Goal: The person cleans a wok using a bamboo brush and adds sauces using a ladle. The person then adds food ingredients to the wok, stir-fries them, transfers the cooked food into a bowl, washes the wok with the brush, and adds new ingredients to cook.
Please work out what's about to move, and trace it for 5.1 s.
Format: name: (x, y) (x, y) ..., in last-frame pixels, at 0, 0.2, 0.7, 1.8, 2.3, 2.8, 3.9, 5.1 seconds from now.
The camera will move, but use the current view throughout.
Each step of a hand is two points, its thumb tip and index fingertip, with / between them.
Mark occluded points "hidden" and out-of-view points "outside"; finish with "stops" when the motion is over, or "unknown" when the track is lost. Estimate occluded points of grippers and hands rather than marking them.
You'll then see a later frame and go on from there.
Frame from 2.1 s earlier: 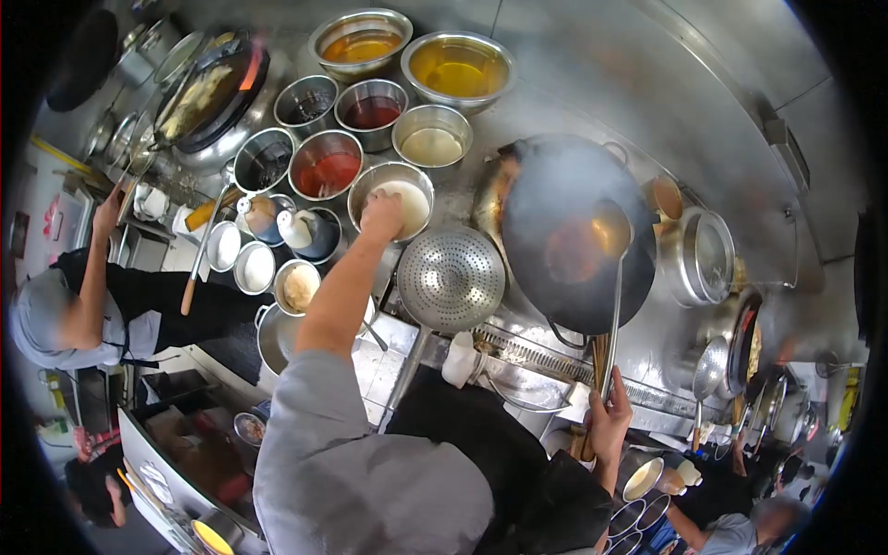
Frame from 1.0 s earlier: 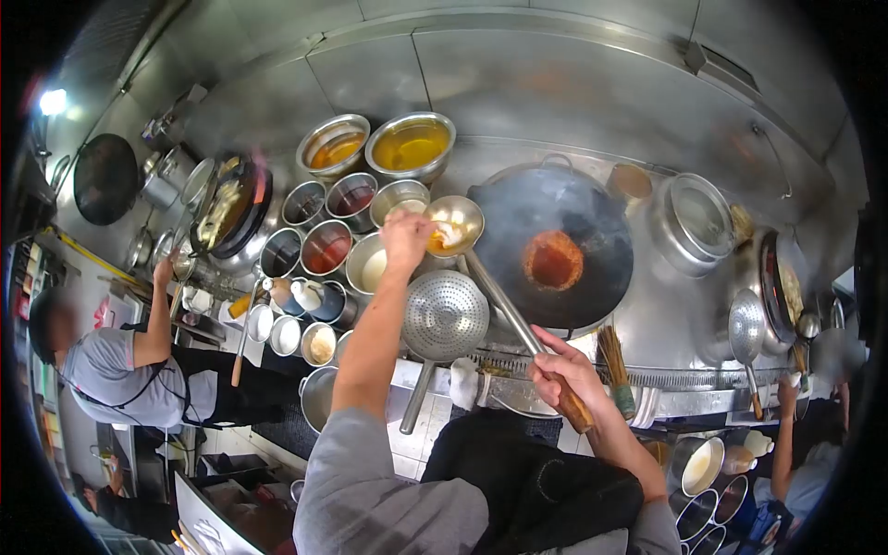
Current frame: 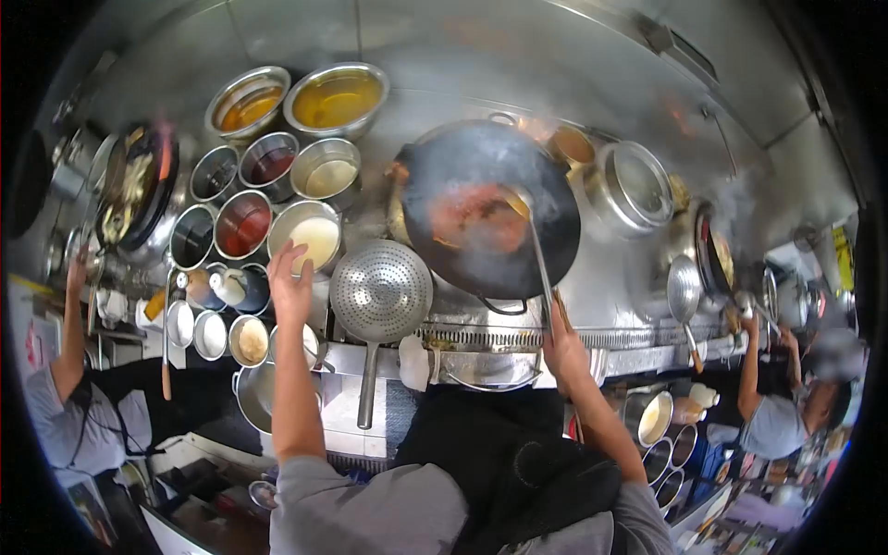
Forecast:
long steel ladle with wooden handle: (540, 264) (532, 268) (545, 288) hidden hidden hidden (588, 262) hidden
steel bowl for fried pieces: hidden hidden hidden outside outside outside (444, 184) outside
left hand: (307, 262)/(302, 245) (275, 294)/(269, 283) (347, 323)/(343, 315) unknown
right hand: (549, 332)/(558, 299) (566, 319)/(560, 298) (574, 331)/(565, 311) unknown

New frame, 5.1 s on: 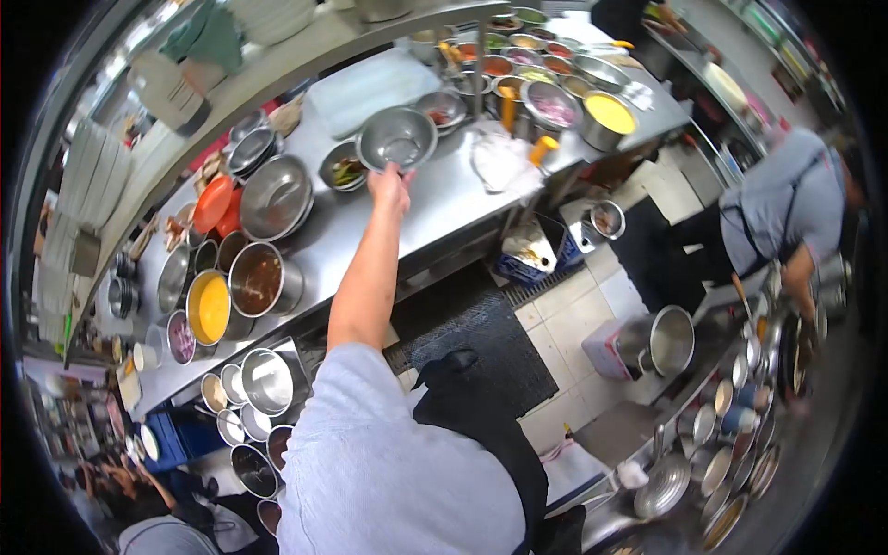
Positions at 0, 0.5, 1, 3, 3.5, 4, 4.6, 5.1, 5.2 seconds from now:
small folded white cloth: (631, 475) (631, 475) (631, 475) (631, 475) (631, 475) (639, 500) (598, 545) (600, 553) (591, 539)
steel bowl for fried pieces: (395, 140) (316, 152) (316, 152) (316, 152) (316, 152) (316, 152) hidden hidden hidden
small steel bowl for sliced vegetables: (346, 168) (359, 152) (373, 137) (462, 187) (474, 196) (494, 210) hidden hidden hidden

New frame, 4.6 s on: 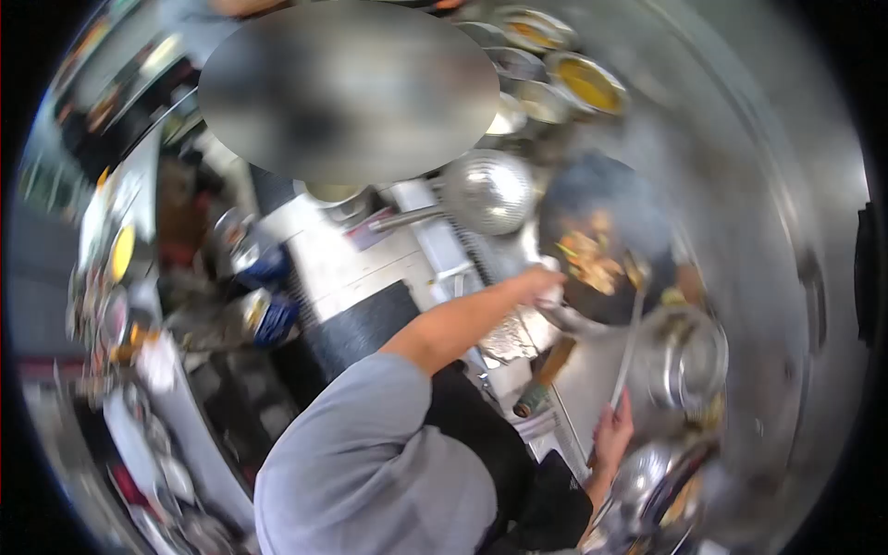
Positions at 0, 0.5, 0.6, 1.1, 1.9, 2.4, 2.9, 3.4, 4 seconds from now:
long steel ladle with wooden handle: (630, 340) (590, 354) (592, 331) (594, 338) (577, 352) (581, 343) (588, 331) (598, 322) (614, 358)
large black wok: (605, 239) (596, 256) (591, 260) (603, 268) (567, 273) (561, 275) (576, 267) (588, 259) (607, 242)
small folded white cloth: (549, 282) (545, 297) (524, 307) (540, 295) (471, 327) (466, 331) (478, 327) (503, 320) (543, 277)
left hand: (564, 273)/(561, 281) (557, 295)/(556, 299) (537, 305)/(540, 302) (554, 292)/(551, 296) (498, 322)/(502, 317) (489, 328)/(492, 324) (497, 324)/(501, 321) (517, 318)/(520, 314) (558, 276)/(559, 276)
right hand: (607, 405)/(624, 387) (589, 436)/(604, 412) (579, 410)/(598, 388) (585, 413)/(599, 387) (568, 433)/(588, 403) (563, 419)/(585, 394) (573, 406)/(594, 380) (579, 399)/(600, 377) (576, 430)/(596, 416)

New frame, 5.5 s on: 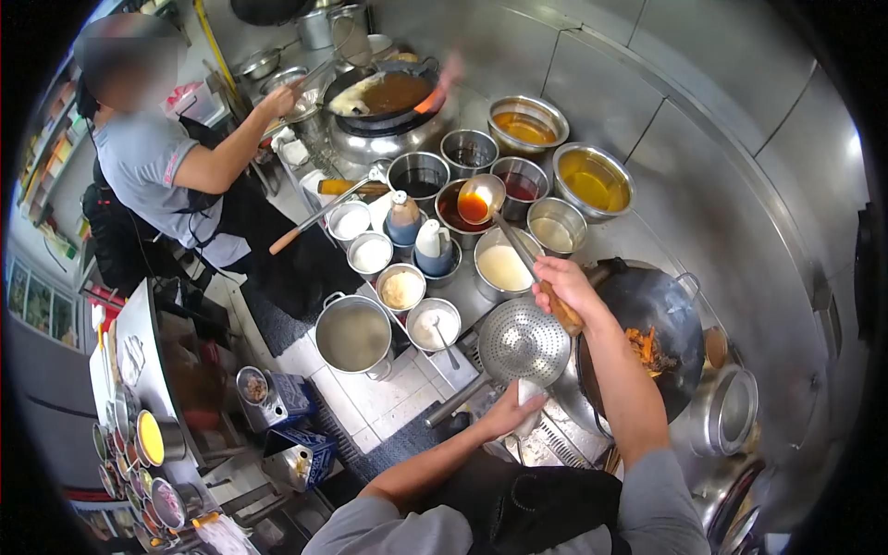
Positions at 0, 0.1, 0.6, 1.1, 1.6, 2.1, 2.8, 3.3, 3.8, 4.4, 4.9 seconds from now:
long steel ladle with wooden handle: (513, 244) (520, 241) (665, 363) (672, 386) (698, 468) (667, 416) (678, 450) (664, 452) (665, 499) (645, 480) (656, 447)
large black wok: (642, 344) (642, 344) (642, 344) (642, 344) (638, 352) (639, 350) (643, 365) (631, 384) (631, 419) (635, 393) (634, 387)
small folded white cloth: (530, 404) (533, 406) (530, 451) (582, 430) (592, 418) (593, 419) (603, 436) (575, 470) (594, 490) (592, 463) (578, 474)
left hand: (543, 394)/(534, 380) (546, 399)/(536, 380) (539, 436)/(537, 427) (587, 412)/(590, 417) (604, 414)/(605, 411) (606, 413)/(605, 408) (613, 432)/(615, 430) (589, 463)/(588, 457) (616, 470)/(616, 466) (603, 461)/(600, 458) (592, 469)/(591, 461)
right hand: (534, 261)/(530, 259) (539, 266)/(537, 256) (682, 411)/(673, 388) (669, 442)/(678, 418) (710, 527)/(711, 504) (649, 462)/(664, 445) (659, 506)/(676, 488) (656, 510)/(667, 490) (683, 543)/(687, 522) (651, 540)/(660, 517) (645, 510)/(656, 489)

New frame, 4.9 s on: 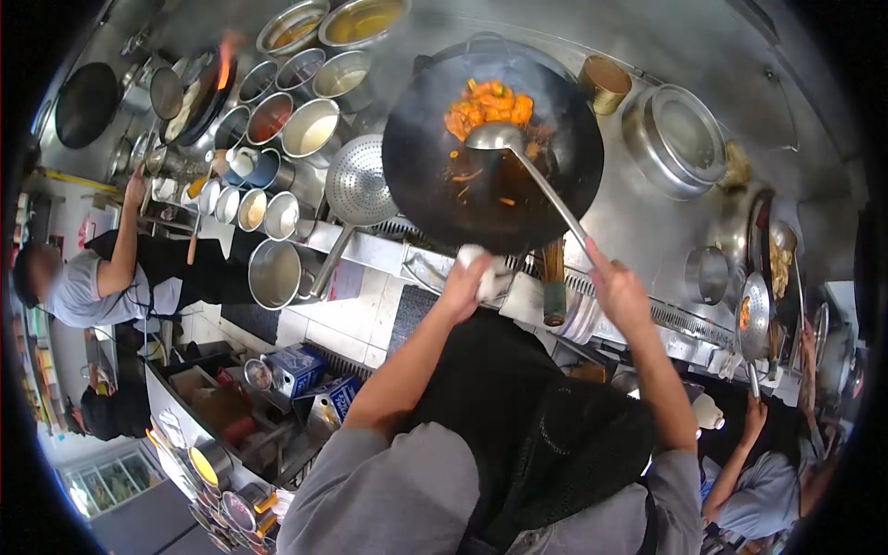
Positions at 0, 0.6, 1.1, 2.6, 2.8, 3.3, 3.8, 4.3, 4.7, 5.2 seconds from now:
long steel ladle with wooden handle: (548, 193) (562, 231) (569, 269) (390, 32) (359, 32) (494, 91) (562, 256) (555, 252) (543, 253) (536, 206)
large black wok: (493, 148) (491, 158) (489, 172) (478, 111) (463, 108) (486, 114) (482, 161) (478, 171) (466, 179) (455, 157)
small folded white cloth: (479, 269) (480, 239) (464, 281) (499, 216) (489, 213) (502, 219) (474, 248) (470, 254) (454, 289) (448, 268)
left hand: (488, 254)/(490, 248) (487, 224)/(489, 227) (475, 267)/(480, 264) (501, 196)/(487, 199) (493, 194)/(491, 202) (503, 196)/(491, 201) (478, 226)/(484, 227) (479, 238)/(482, 239) (464, 265)/(466, 261) (457, 251)/(462, 244)
right hand: (596, 279)/(591, 245) (644, 310)/(634, 271) (650, 342)/(639, 299) (435, 72)/(430, 49) (396, 50)/(394, 34) (543, 160)/(545, 123) (630, 326)/(625, 291) (630, 326)/(619, 288) (617, 326)/(608, 288) (553, 313)/(564, 281)

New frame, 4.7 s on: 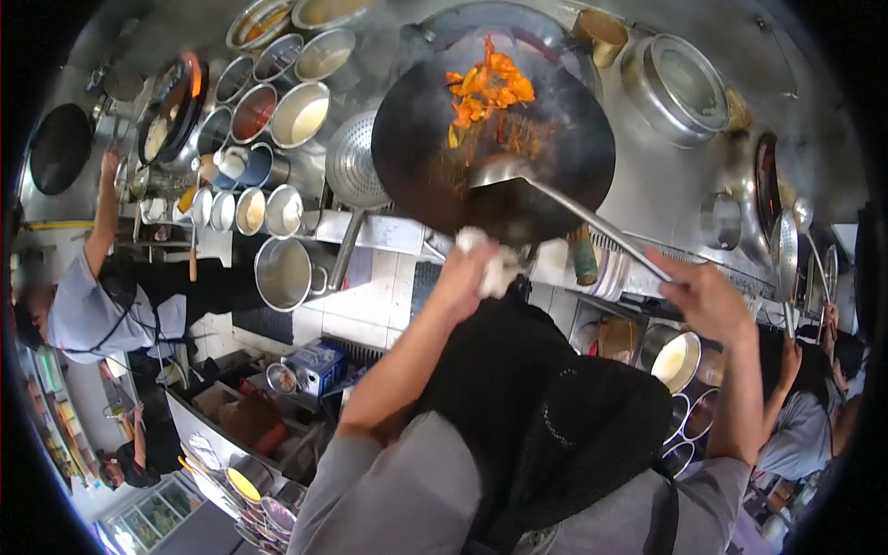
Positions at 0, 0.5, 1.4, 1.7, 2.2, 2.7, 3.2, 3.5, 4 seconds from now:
long steel ladle with wooden handle: (580, 212) (564, 164) (514, 165) (508, 174) (579, 187) (540, 169) (550, 209) (540, 217) (556, 156)
large black wok: (493, 142) (483, 121) (473, 105) (472, 107) (478, 105) (483, 100) (488, 122) (501, 90) (496, 120)
small folded white cloth: (487, 261) (476, 239) (440, 227) (457, 209) (451, 214) (444, 223) (457, 215) (446, 225) (461, 225)
left hand: (495, 234)/(495, 229) (484, 220)/(487, 212) (448, 212)/(438, 199) (465, 194)/(469, 190) (457, 196)/(450, 184) (448, 210)/(435, 189) (467, 199)/(471, 198) (459, 212)/(433, 181) (467, 211)/(463, 197)
right hand: (663, 281)/(650, 242) (597, 273)/(603, 240) (575, 187)/(567, 206) (556, 246)/(542, 230) (632, 248)/(617, 216) (594, 262)/(581, 223) (588, 305)/(589, 257) (596, 293)/(580, 253) (622, 316)/(607, 251)

